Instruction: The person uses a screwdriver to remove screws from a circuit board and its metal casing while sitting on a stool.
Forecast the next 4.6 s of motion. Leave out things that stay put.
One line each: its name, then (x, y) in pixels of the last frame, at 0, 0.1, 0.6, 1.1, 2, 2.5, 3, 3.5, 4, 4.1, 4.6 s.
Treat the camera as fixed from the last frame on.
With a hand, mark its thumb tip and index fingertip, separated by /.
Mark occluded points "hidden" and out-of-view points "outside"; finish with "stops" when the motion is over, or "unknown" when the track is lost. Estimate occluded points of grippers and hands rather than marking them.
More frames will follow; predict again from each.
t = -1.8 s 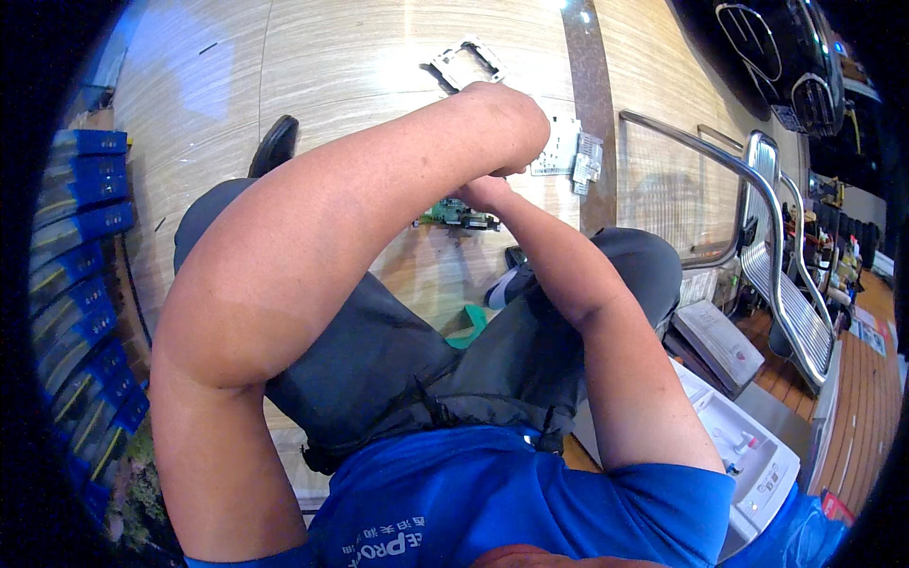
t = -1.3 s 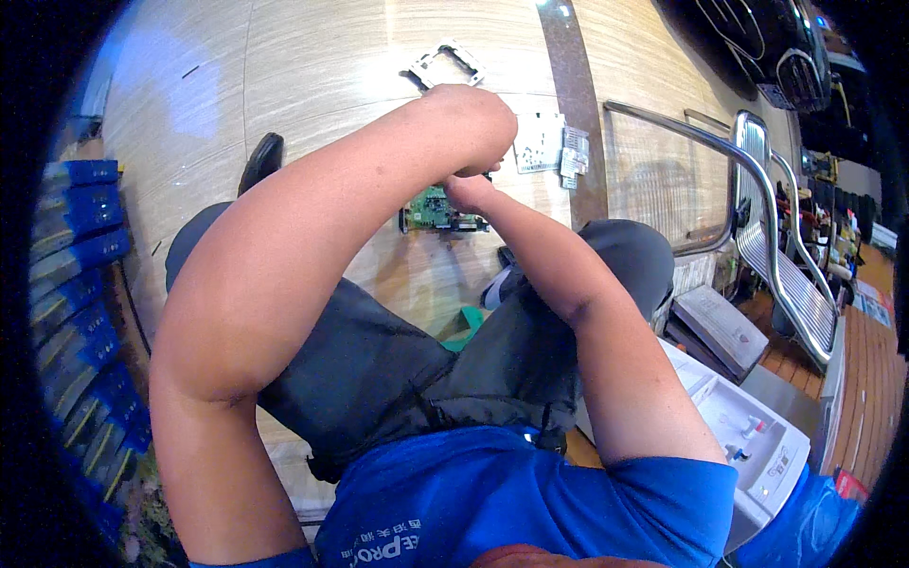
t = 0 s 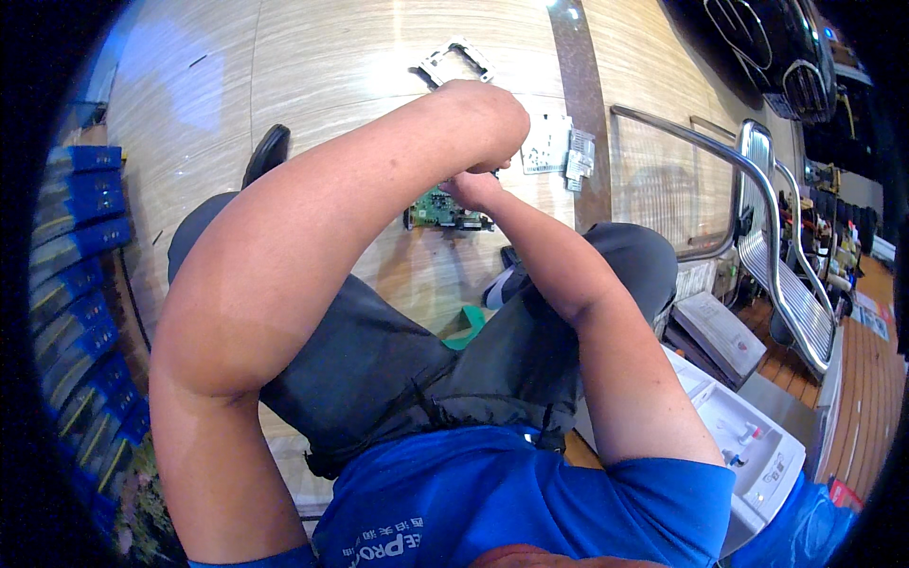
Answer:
left hand: (485, 162)/(483, 149) (486, 161)/(486, 150) (479, 162)/(478, 151) (479, 161)/(480, 149) (489, 161)/(488, 149) (478, 161)/(472, 147) (476, 155)/(469, 143) stops
right hand: (443, 187)/(441, 169) (442, 186)/(441, 166) (439, 185)/(434, 170) (452, 179)/(435, 160) (444, 183)/(445, 166) (441, 190)/(438, 172) (448, 183)/(444, 178) (451, 180)/(455, 173) (444, 191)/(441, 186) (446, 192)/(443, 187) (454, 178)/(455, 175)

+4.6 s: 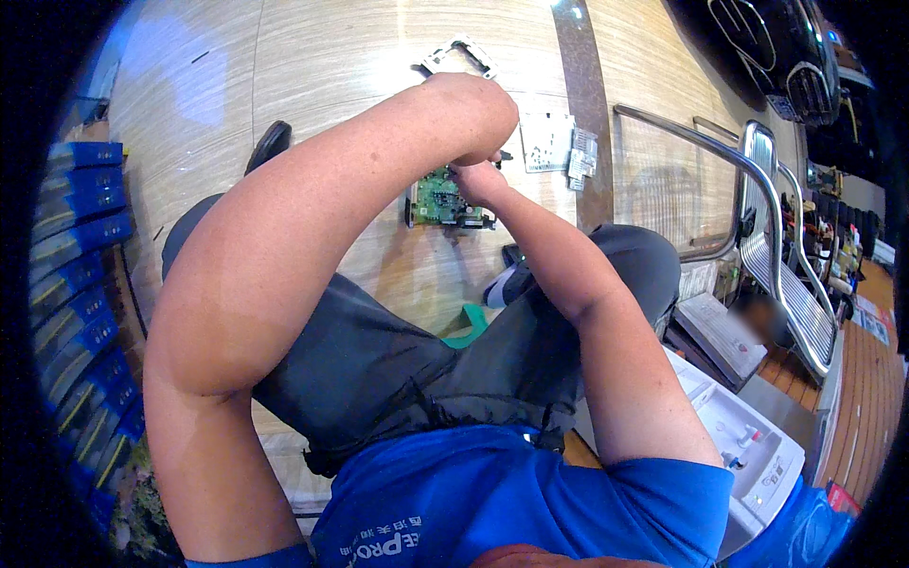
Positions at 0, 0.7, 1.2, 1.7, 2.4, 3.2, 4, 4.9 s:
right hand: (454, 176)/(454, 173) (448, 172)/(450, 170) (442, 192)/(445, 191) (443, 181)/(446, 175) (442, 178)/(450, 174) (448, 184)/(447, 182) (459, 185)/(455, 185) (584, 191)/(564, 187)

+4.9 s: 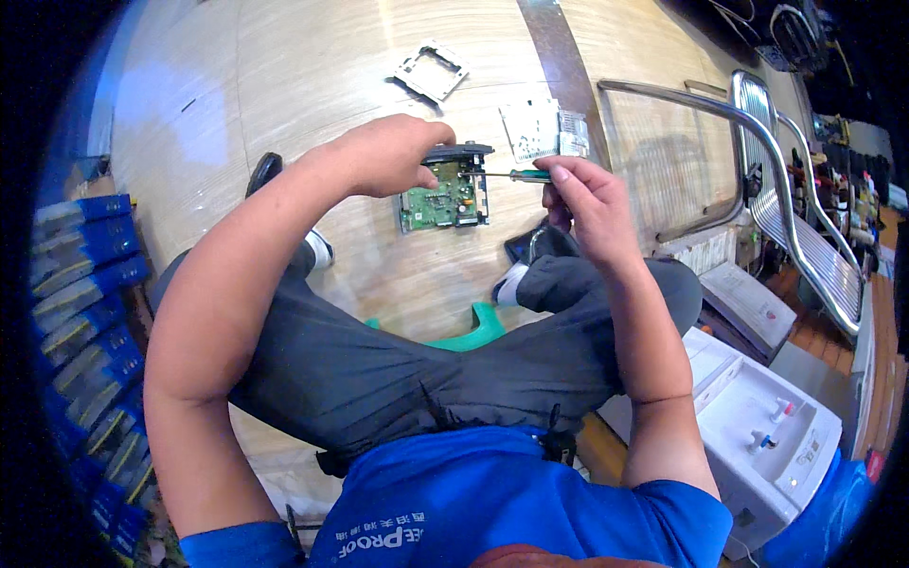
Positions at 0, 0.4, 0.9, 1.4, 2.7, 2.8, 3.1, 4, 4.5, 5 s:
green-handled screwdriver: (523, 175) (513, 166) (509, 157) (495, 145) (490, 139) (490, 139) (466, 156) (510, 152) (517, 146) (530, 151)
left hand: (430, 181)/(443, 145) (449, 168)/(454, 151) (443, 168)/(442, 157) (431, 165)/(419, 158) (431, 149)/(435, 146) (431, 149)/(435, 146) (429, 149)/(432, 144) (447, 136)/(467, 117) (482, 142)/(509, 119) (498, 158)/(506, 150)
right hand: (550, 168)/(531, 167) (544, 162)/(525, 160) (535, 154)/(514, 151) (530, 138)/(508, 137) (526, 142)/(517, 145) (524, 143)/(516, 146) (484, 184)/(475, 167) (474, 165)/(465, 164) (484, 156)/(481, 164) (500, 161)/(499, 169)

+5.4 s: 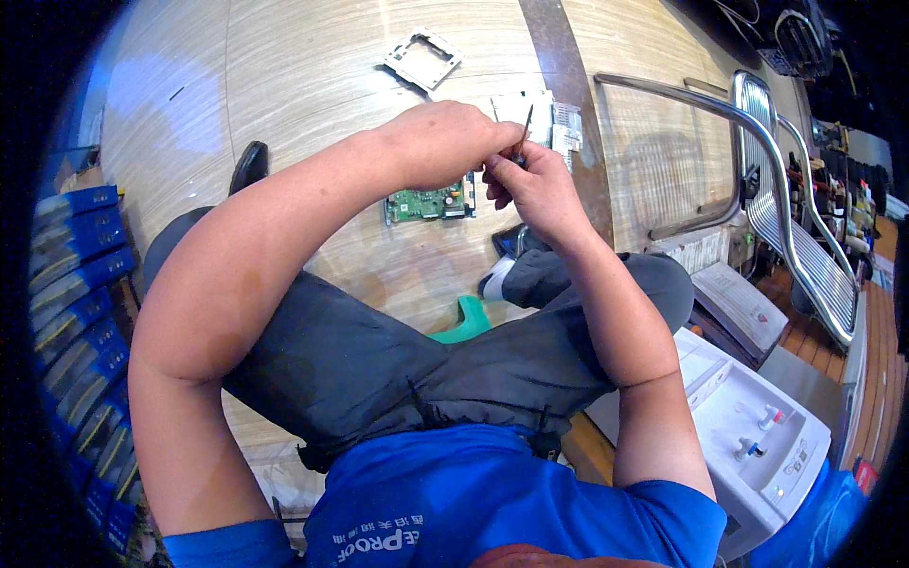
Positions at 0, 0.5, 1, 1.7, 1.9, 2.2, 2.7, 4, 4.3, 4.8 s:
green-handled screwdriver: (521, 145) (493, 145) hidden hidden hidden hidden hidden hidden hidden hidden
left hand: (493, 158)/(495, 148) (454, 175)/(459, 147) (406, 188)/(394, 163) (388, 181)/(374, 161) (374, 179)/(368, 168) (373, 177)/(371, 170) (388, 174)/(375, 153) (425, 145)/(418, 118) (441, 130)/(445, 124) (468, 136)/(457, 114)
right hand: (486, 157)/(483, 169) (461, 164)/(461, 175) (528, 109)/(529, 113) (523, 143)/(524, 147) (521, 144)/(523, 148) (524, 145)/(525, 149) (532, 140)/(531, 141) (436, 162)/(426, 156) (418, 168)/(404, 146) (402, 147)/(404, 131)

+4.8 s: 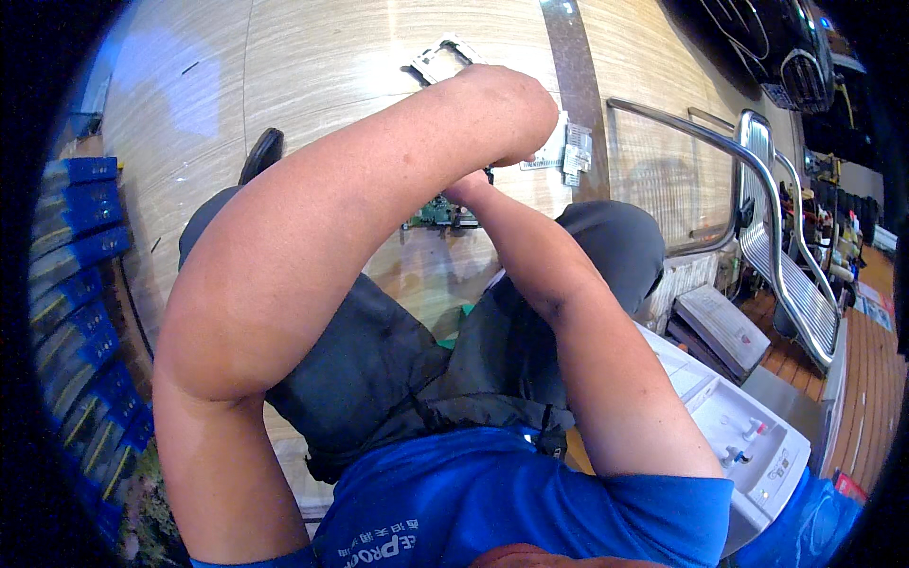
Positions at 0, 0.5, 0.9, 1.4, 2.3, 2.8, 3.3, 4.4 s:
left hand: (519, 155)/(509, 132) (519, 157)/(507, 132) (518, 156)/(503, 133) (514, 154)/(503, 131) (513, 148)/(500, 121) (490, 135)/(499, 127) (513, 147)/(502, 119) (482, 128)/(495, 125)
right hand: (427, 151)/(428, 135) (423, 154)/(423, 136) (422, 151)/(424, 133) (410, 156)/(415, 131) (422, 151)/(421, 128) (417, 165)/(418, 135) (423, 155)/(415, 136) (419, 161)/(413, 153)

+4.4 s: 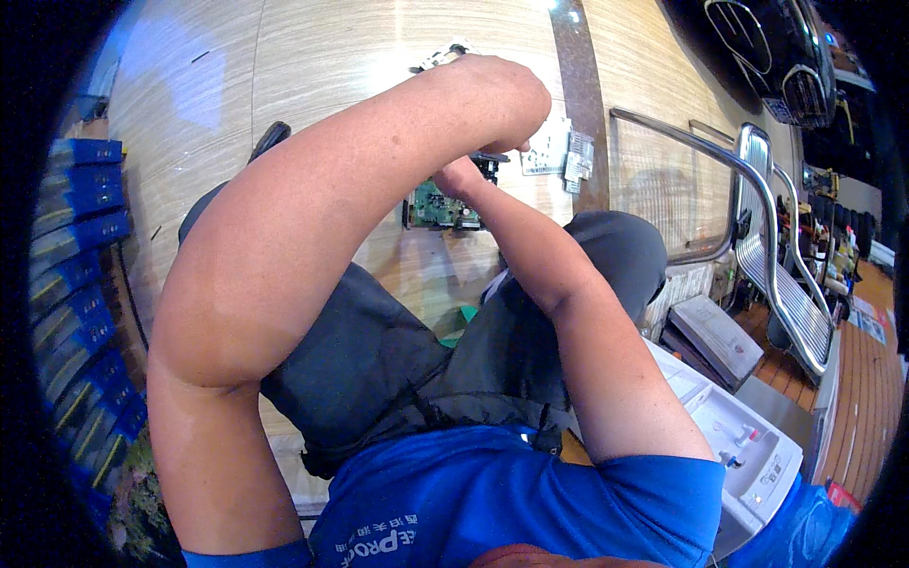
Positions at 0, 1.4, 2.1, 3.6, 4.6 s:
left hand: (486, 131)/(499, 129) (509, 146)/(493, 125) (500, 142)/(489, 117) stops
right hand: (420, 163)/(415, 154) (424, 156)/(418, 138) (429, 159)/(423, 137) (425, 166)/(425, 154) (429, 163)/(430, 153)

